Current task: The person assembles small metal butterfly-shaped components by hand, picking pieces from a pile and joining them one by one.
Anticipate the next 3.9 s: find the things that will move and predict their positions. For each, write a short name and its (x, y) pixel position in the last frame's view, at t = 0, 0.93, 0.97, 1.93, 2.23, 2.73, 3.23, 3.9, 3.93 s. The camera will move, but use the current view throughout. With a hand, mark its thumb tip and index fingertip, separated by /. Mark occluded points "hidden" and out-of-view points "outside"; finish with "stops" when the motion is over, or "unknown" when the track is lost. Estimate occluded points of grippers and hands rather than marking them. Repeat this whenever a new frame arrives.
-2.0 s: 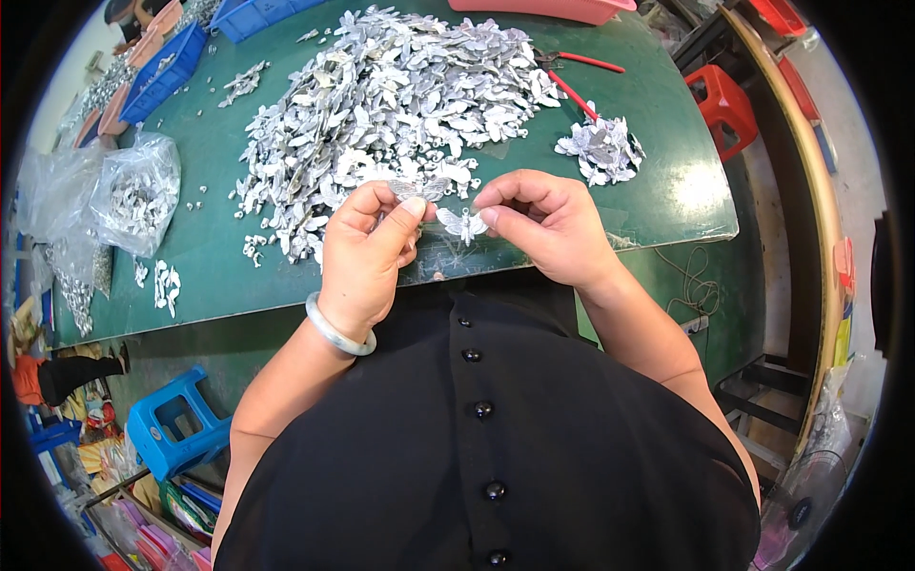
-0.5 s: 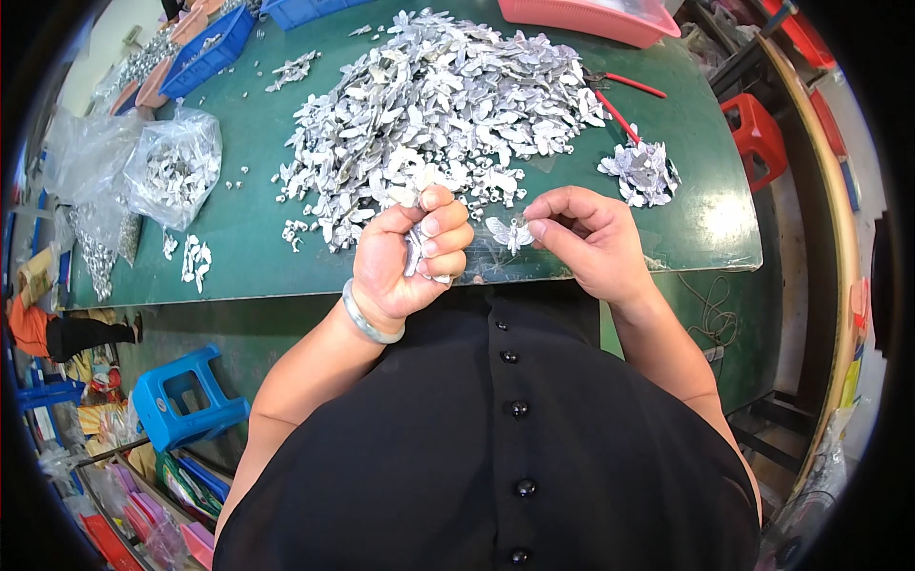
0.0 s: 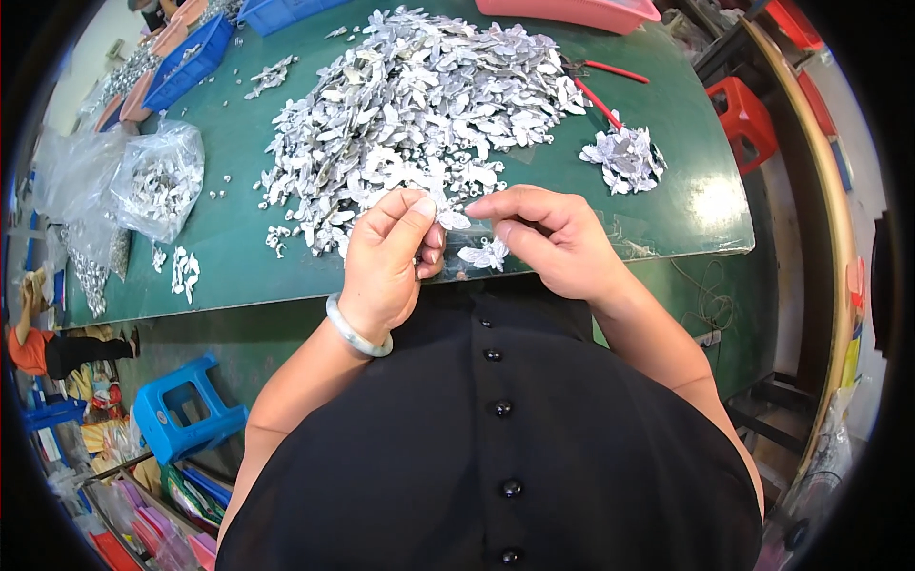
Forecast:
silver metal butterfly piece: (445, 213) (460, 220) (461, 220) (462, 217) (458, 213) (458, 211) (462, 210) (469, 203) (471, 202)
left hand: (425, 203)/(432, 208) (439, 212)/(442, 219) (439, 212)/(442, 220) (442, 217)/(444, 222) (440, 216)/(440, 218) (439, 216)/(440, 213) (443, 217)/(444, 214) (453, 212)/(451, 209) (454, 212)/(452, 208)

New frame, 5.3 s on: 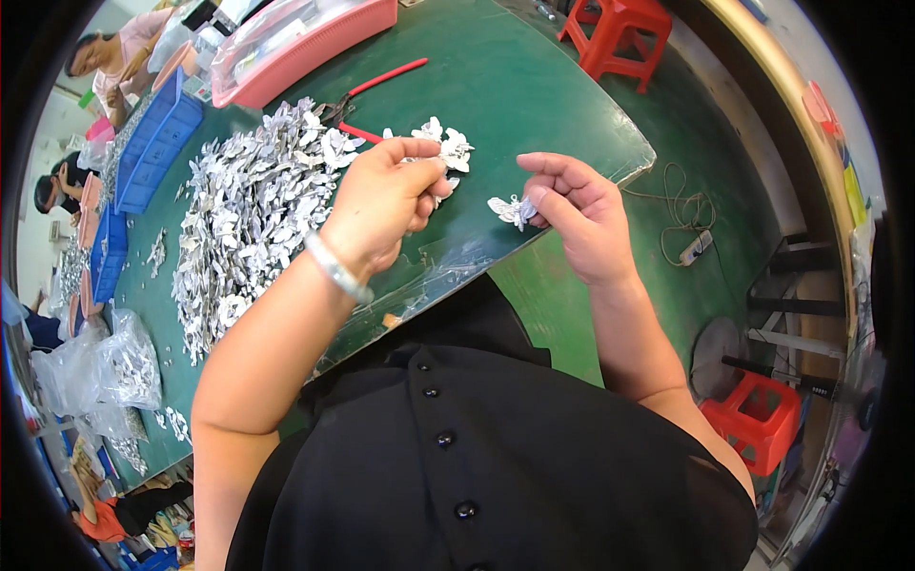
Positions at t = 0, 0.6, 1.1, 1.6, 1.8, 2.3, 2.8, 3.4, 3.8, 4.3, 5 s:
silver metal butterfly piece: (513, 211) (378, 269) (324, 289) (285, 306) (279, 307) (289, 313) (265, 342) hidden hidden hidden hidden
bunch of metal butterfly pieces: hidden hidden hidden hidden hidden hidden (265, 358) (275, 344) (267, 327) hidden hidden
silver metal butterfly piece: hidden hidden hidden hidden hidden hidden hidden (288, 267) (288, 287) (285, 293) (283, 299)
left hand: (440, 163)/(439, 156) (359, 270)/(369, 274) (311, 298)/(316, 298) (290, 326)/(279, 291) (289, 333)/(270, 290) (286, 324)/(282, 296) (250, 324)/(257, 316) (265, 305)/(278, 285) (282, 303)/(283, 298) (282, 311)/(287, 301) (275, 317)/(277, 285)
right hand: (536, 190)/(522, 161) (401, 241)/(381, 224) (347, 273)/(334, 266) (309, 306)/(298, 297) (308, 310)/(294, 300) (316, 313)/(297, 305) (323, 229)/(323, 218) (313, 256)/(305, 253) (304, 274)/(295, 266) (301, 280)/(292, 274) (311, 300)/(291, 296)

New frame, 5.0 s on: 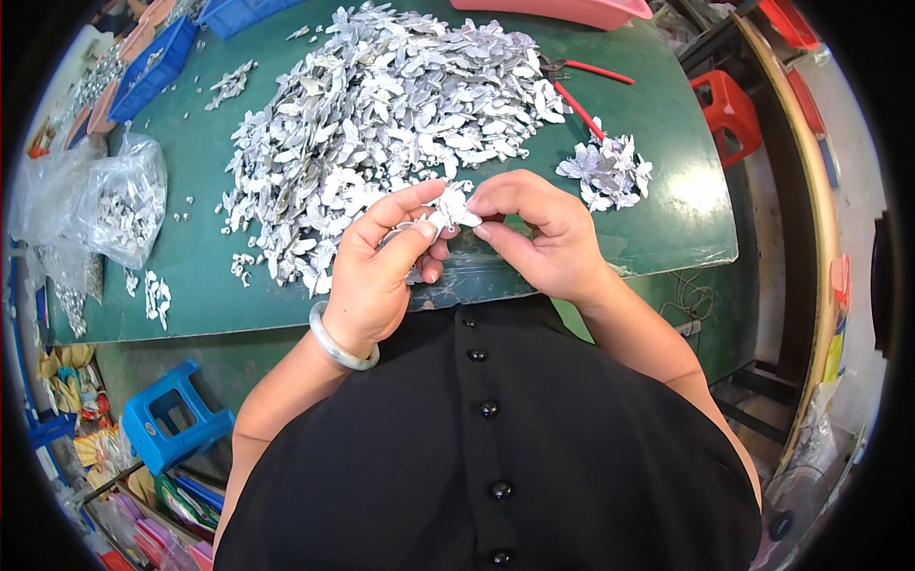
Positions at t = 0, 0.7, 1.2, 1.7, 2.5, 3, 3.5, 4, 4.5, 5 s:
silver metal butterfly piece: (452, 210) (407, 222) hidden hidden hidden hidden hidden hidden hidden hidden
silver metal butterfly piece: hidden hidden hidden (451, 198) (452, 202) (451, 205) (432, 208) (390, 247) hidden hidden
left hand: (427, 224)/(441, 189) (388, 198)/(412, 201) (403, 211)/(418, 186) (430, 208)/(437, 210) (431, 221)/(431, 214) (422, 220)/(438, 206) (389, 204)/(427, 194) (378, 203)/(389, 221) (406, 218)/(419, 196) (406, 217)/(419, 196)
right hand: (486, 227)/(479, 213) (505, 163)/(500, 151) (502, 160)/(496, 155) (496, 205)/(480, 191) (488, 207)/(472, 191) (485, 214)/(475, 199) (472, 236)/(461, 229) (459, 169)/(467, 156) (451, 159)/(450, 146) (454, 147)/(461, 148)

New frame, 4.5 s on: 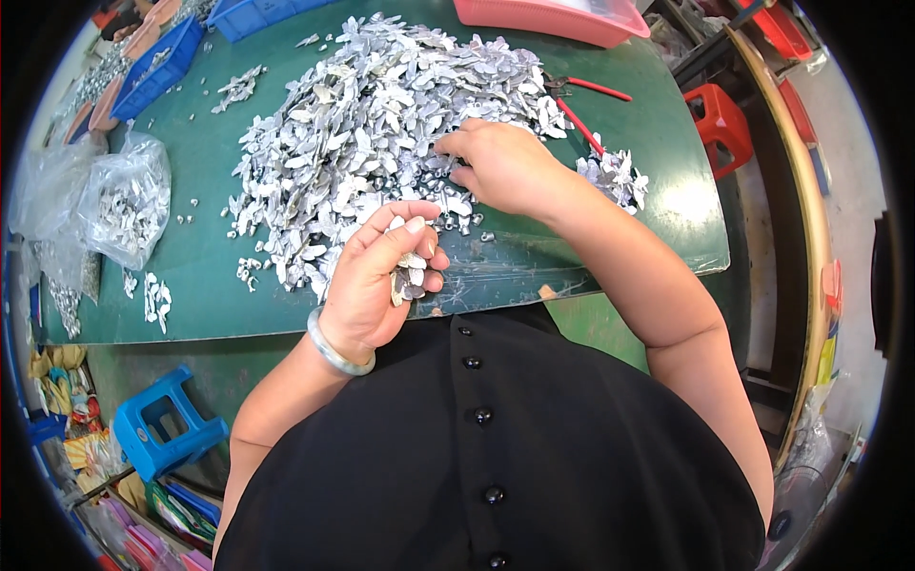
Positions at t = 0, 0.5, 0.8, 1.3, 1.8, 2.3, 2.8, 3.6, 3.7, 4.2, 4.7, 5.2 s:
bunch of metal butterfly pieces: (407, 273) (408, 274) (411, 267) (412, 271) (413, 274) (414, 278) (113, 189) hidden hidden hidden hidden hidden
silver metal butterfly piece: hidden (453, 159) (438, 199) (447, 206) (450, 213) (440, 220) hidden hidden hidden hidden hidden hidden
left hand: (419, 226)/(430, 205) (419, 225)/(430, 205) (422, 217)/(423, 207) (425, 220)/(424, 210) (434, 228)/(436, 210) (426, 223)/(438, 209) (89, 173)/(87, 170) (297, 173)/(305, 157) (325, 183)/(334, 168) (358, 194)/(366, 184) (405, 205)/(413, 185) (418, 221)/(414, 186)
right hand: (458, 171)/(457, 158) (464, 160)/(470, 160) (464, 196)/(463, 198) (485, 197)/(478, 193) (486, 203)/(482, 204) (467, 236)/(458, 226) (498, 211)/(486, 202) (395, 145)/(405, 144) (403, 140)/(410, 142) (405, 135)/(408, 136) (445, 185)/(446, 196) (458, 193)/(447, 197)

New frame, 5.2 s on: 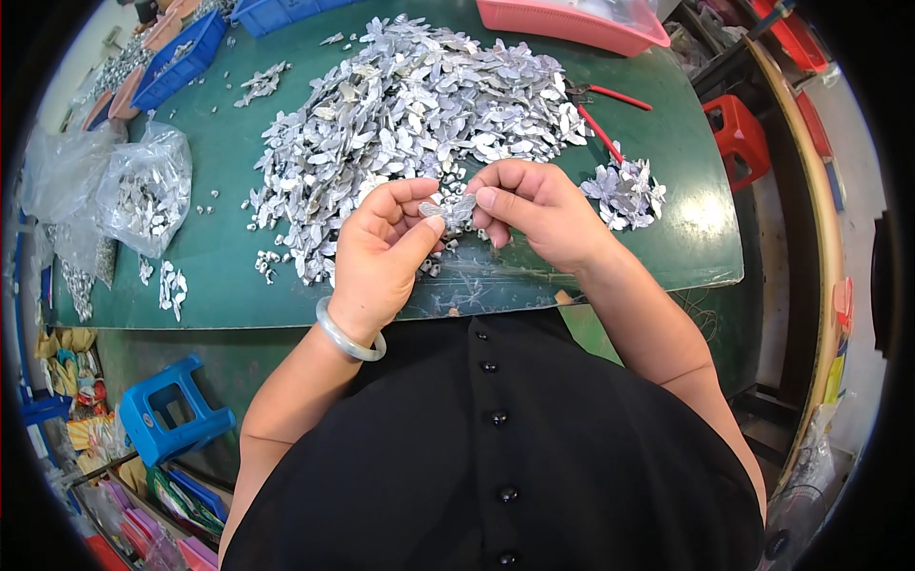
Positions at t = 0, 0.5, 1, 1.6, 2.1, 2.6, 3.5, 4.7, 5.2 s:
silver metal butterfly piece: hidden hidden hidden hidden hidden hidden hidden (464, 176) (460, 201)
left hand: (439, 221)/(436, 187) (438, 227)/(425, 174) (446, 241)/(439, 177) (422, 222)/(442, 215) (443, 211)/(442, 210) (440, 214)/(437, 215) (431, 230)/(442, 181) (439, 202)/(436, 179) (444, 209)/(441, 210)
right hand: (479, 196)/(468, 199) (480, 213)/(468, 203) (480, 223)/(466, 211) (467, 146)/(466, 135) (468, 193)/(463, 198) (490, 196)/(473, 198) (486, 216)/(478, 203) (488, 158)/(489, 165) (495, 176)/(483, 185)

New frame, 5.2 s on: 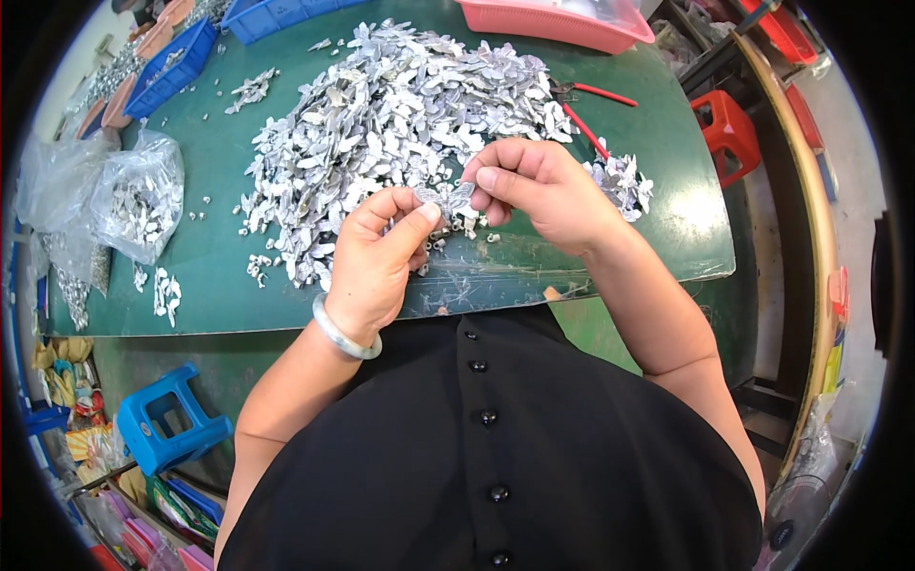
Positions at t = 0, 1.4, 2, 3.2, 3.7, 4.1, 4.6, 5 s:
silver metal butterfly piece: hidden hidden hidden (433, 203) (446, 206) (446, 212) (440, 216) (415, 227)
left hand: (430, 208)/(428, 210) (412, 211)/(429, 210) (410, 201)/(433, 214) (417, 208)/(426, 214) (418, 213)/(426, 221) (418, 216)/(428, 213) (418, 224)/(429, 191) (407, 227)/(424, 208)
right hand: (479, 174)/(468, 183) (475, 148)/(482, 131) (472, 142)/(473, 137) (460, 215)/(455, 197) (471, 185)/(459, 181) (476, 192)/(465, 194) (469, 222)/(459, 210) (496, 182)/(487, 175)

